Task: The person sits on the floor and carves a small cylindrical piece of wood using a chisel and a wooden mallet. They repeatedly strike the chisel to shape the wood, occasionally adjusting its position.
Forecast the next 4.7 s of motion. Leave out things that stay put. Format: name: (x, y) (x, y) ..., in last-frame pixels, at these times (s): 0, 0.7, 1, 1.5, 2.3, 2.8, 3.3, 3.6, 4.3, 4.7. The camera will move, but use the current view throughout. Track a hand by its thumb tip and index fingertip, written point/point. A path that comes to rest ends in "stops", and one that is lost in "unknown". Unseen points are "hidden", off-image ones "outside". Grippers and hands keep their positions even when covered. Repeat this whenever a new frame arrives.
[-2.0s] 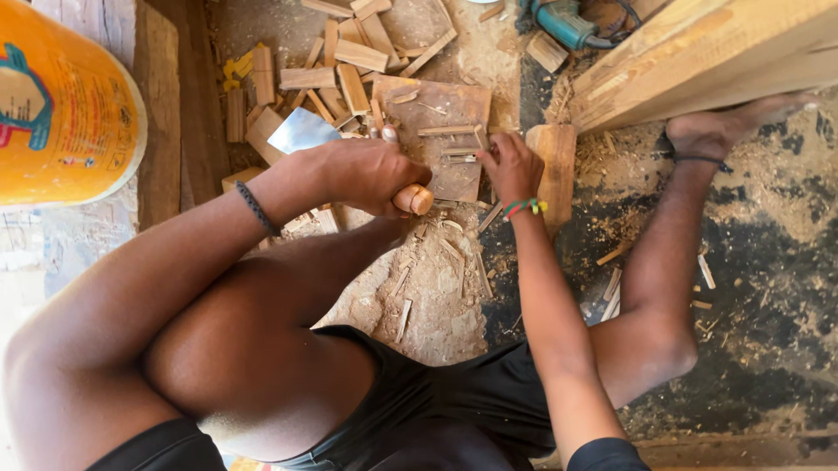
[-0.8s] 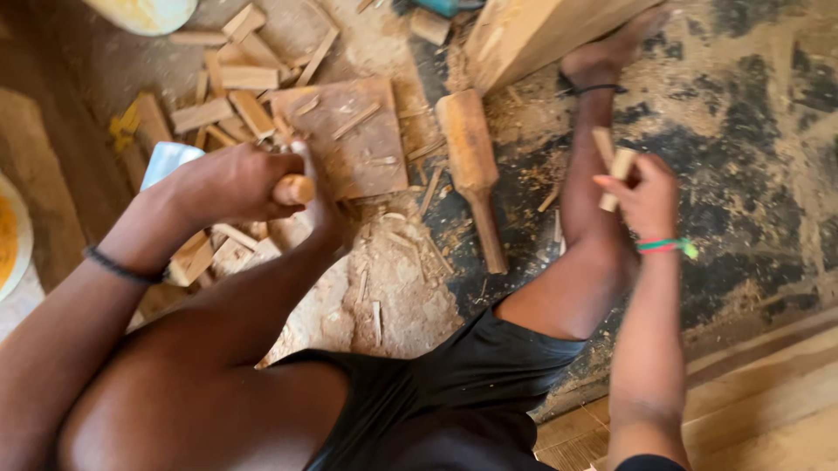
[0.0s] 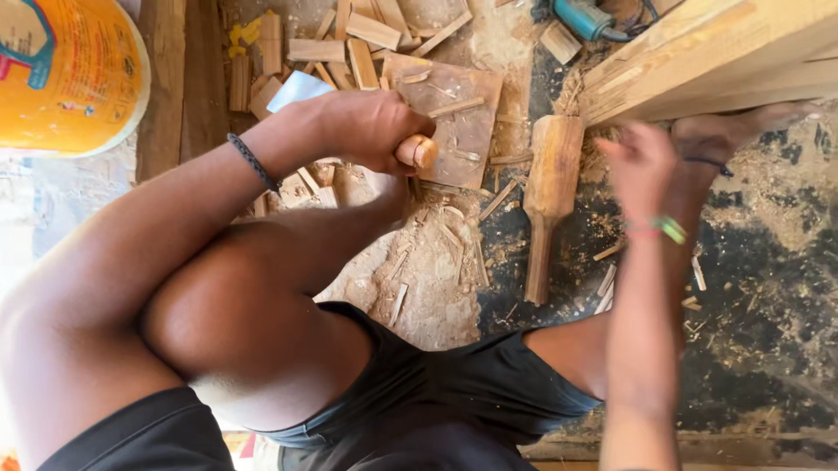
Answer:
chisel with round wooden handle: (416, 152) (402, 166) (401, 162) (398, 159) (397, 160) (397, 153) (381, 154) (386, 152) (363, 142) (350, 147)
thin wooden stick: (456, 107) (455, 111) (459, 126) (447, 134) hidden hidden (436, 128) (431, 139) hidden hidden
left hand: (408, 173)/(415, 146) (395, 174)/(400, 157) (391, 172)/(400, 152) (387, 168)/(395, 147) (391, 172)/(395, 149) (387, 168)/(395, 144) (378, 167)/(386, 148) (380, 164)/(383, 146) (364, 158)/(359, 139) (344, 162)/(348, 141)
right hand: (610, 150)/(629, 137) (461, 128)/(470, 123) (458, 141)/(468, 137) (448, 143)/(458, 137) (411, 172)/(414, 163) (414, 179)/(413, 175) (435, 140)/(433, 130) (434, 144)/(426, 130) stops

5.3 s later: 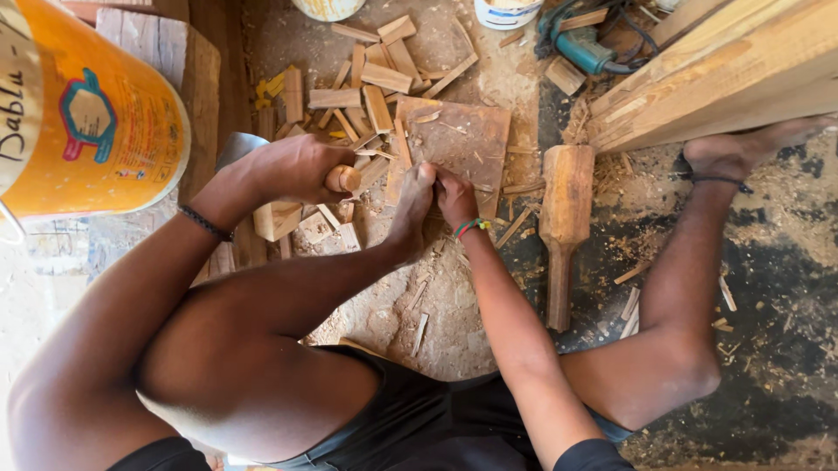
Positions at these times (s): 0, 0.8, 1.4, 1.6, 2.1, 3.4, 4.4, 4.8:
chisel with round wooden handle: (343, 179) (524, 111) (526, 163) (523, 162) (504, 139) hidden (480, 151) (476, 156)
left hand: (346, 200)/(345, 174) (561, 141)/(533, 112) (545, 184)/(523, 159) (543, 183)/(524, 158) (525, 154)/(512, 142) (505, 165)/(510, 129) (497, 162)/(490, 147) (497, 168)/(490, 151)
right hand: (440, 181)/(430, 163) (469, 199)/(471, 192) (524, 216)/(519, 212) (529, 215)/(524, 211) (552, 191)/(542, 193) (420, 88)/(458, 104) (476, 72)/(474, 78) (416, 99)/(456, 133)

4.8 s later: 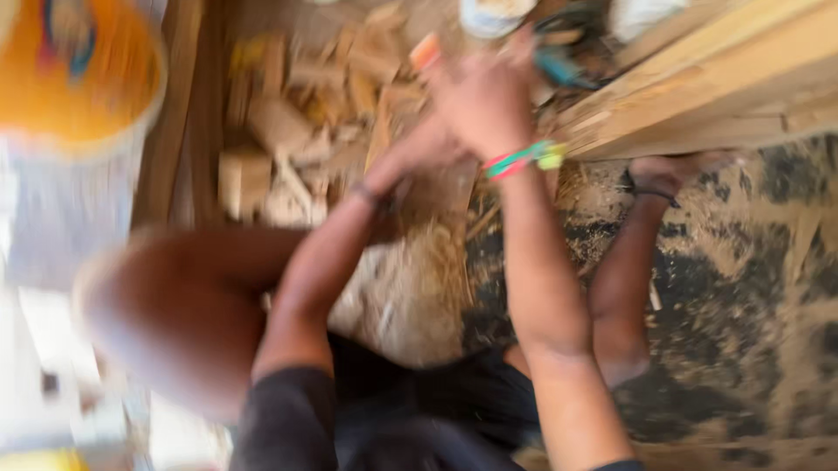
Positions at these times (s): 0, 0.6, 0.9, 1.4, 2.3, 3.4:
left hand: (484, 148)/(480, 132) (476, 149)/(486, 122) (484, 147)/(484, 130) (480, 151)/(485, 130) (465, 142)/(469, 120) (457, 152)/(461, 134)
right hand: (429, 59)/(457, 102) (424, 45)/(448, 83) (446, 35)/(471, 68) (493, 27)/(474, 58) (403, 63)/(437, 97) (433, 68)/(429, 88)

